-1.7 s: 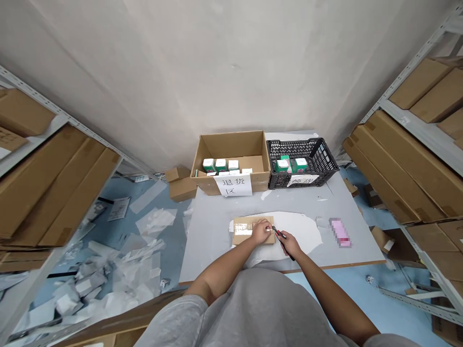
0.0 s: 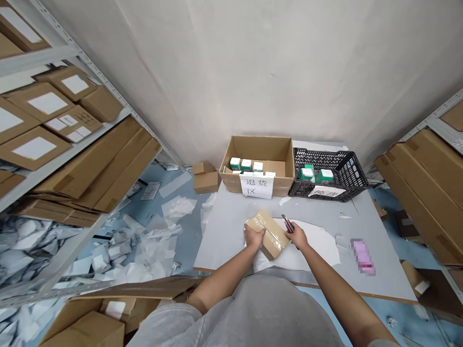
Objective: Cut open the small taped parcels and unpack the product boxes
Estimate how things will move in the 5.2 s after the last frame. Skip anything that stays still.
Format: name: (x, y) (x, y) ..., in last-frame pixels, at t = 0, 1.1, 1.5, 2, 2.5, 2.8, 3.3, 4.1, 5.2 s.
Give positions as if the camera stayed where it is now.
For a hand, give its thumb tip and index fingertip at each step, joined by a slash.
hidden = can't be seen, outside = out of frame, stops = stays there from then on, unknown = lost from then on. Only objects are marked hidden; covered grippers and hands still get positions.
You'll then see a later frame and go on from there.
red and black utility knife: (289, 227) (292, 236) (291, 237) (290, 237) (290, 247) (285, 246) (281, 244) (278, 243) (281, 242)
right hand: (285, 234)/(286, 228) (282, 235)/(290, 236) (281, 233)/(289, 236) (281, 232)/(288, 235) (287, 233)/(288, 241) (283, 232)/(283, 239) (282, 231)/(279, 235) stops

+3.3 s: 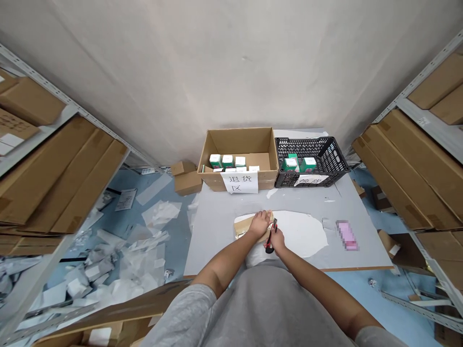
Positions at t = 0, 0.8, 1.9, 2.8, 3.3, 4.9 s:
red and black utility knife: (271, 238) (268, 237) (272, 236) (282, 219) (282, 222) (290, 244)
left hand: (271, 221)/(271, 211) (270, 220)/(269, 211) (271, 220)/(270, 212) (273, 245)/(269, 216) (274, 244)/(271, 224) (276, 232)/(273, 230)
right hand: (272, 225)/(269, 229) (266, 224)/(264, 228) (269, 225)/(267, 229) (271, 220)/(278, 219) (271, 223)/(279, 222) (281, 237)/(283, 240)

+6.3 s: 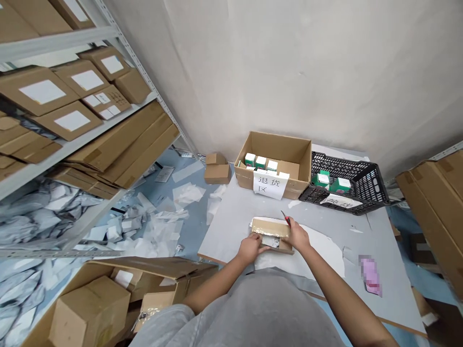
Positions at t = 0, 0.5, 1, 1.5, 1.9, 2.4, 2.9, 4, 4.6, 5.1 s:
red and black utility knife: (288, 221) (308, 237) (302, 239) (308, 251) stops
left hand: (265, 244)/(264, 244) (256, 245)/(260, 234) (255, 245)/(262, 237) (260, 238)/(264, 219) (264, 239)/(263, 217) (246, 226)/(247, 212) (261, 253)/(255, 223) (256, 218)/(258, 216) (260, 238)/(263, 234) (260, 236)/(264, 227)
right hand: (284, 238)/(287, 218) (306, 240)/(307, 232) (300, 243)/(301, 237) (277, 244)/(278, 223) (282, 241)/(279, 221) (299, 241)/(298, 225) (282, 256)/(289, 226) (288, 229)/(286, 220) (269, 245)/(262, 233) (270, 241)/(266, 229)

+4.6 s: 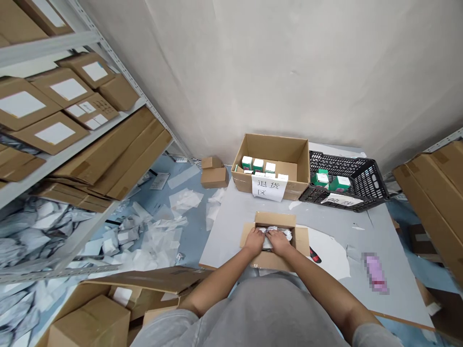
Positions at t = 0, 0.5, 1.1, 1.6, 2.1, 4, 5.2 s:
green and white product box: (268, 240) (267, 237) (273, 235) (270, 226) (275, 224) (291, 230) (397, 170)
left hand: (262, 243)/(265, 238) (262, 241)/(266, 231) (269, 244)/(272, 228) (262, 228)/(258, 214) (259, 221)/(261, 218) (285, 246)/(281, 226) (373, 187)/(371, 172)
right hand: (272, 249)/(264, 237) (272, 245)/(268, 233) (286, 245)/(279, 225) (277, 240)/(281, 216) (288, 222)/(293, 209) (285, 239)/(290, 217) (376, 185)/(385, 171)

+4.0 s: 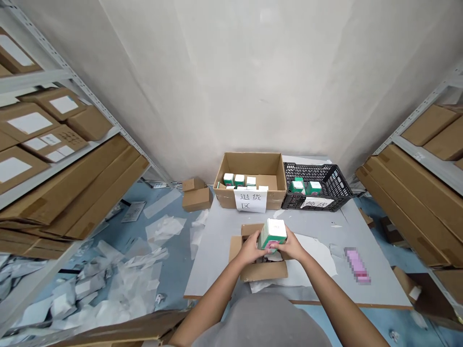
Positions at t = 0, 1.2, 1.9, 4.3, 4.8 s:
small taped cardboard parcel with white padding: (259, 260) (259, 260) (259, 260) (323, 233) (400, 230)
green and white product box: (273, 234) (346, 173) (327, 185) stops
left hand: (272, 252)/(266, 234) (338, 186)/(334, 174) (320, 194)/(321, 184) (294, 232)/(293, 223) (280, 239)/(285, 230)
right hand: (270, 245)/(273, 224) (339, 184)/(344, 172) (326, 193)/(323, 185) (363, 252)/(383, 247) (327, 245)/(322, 239)

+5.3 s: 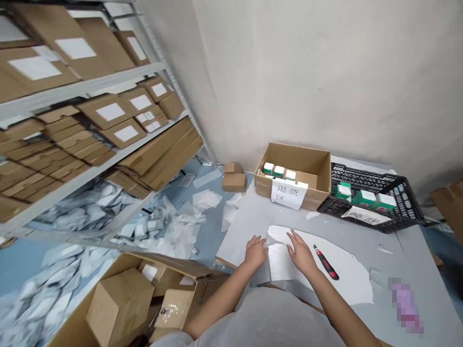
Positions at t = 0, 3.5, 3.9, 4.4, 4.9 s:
left hand: (266, 248)/(267, 239) outside outside outside outside
right hand: (289, 244)/(285, 234) outside outside outside outside

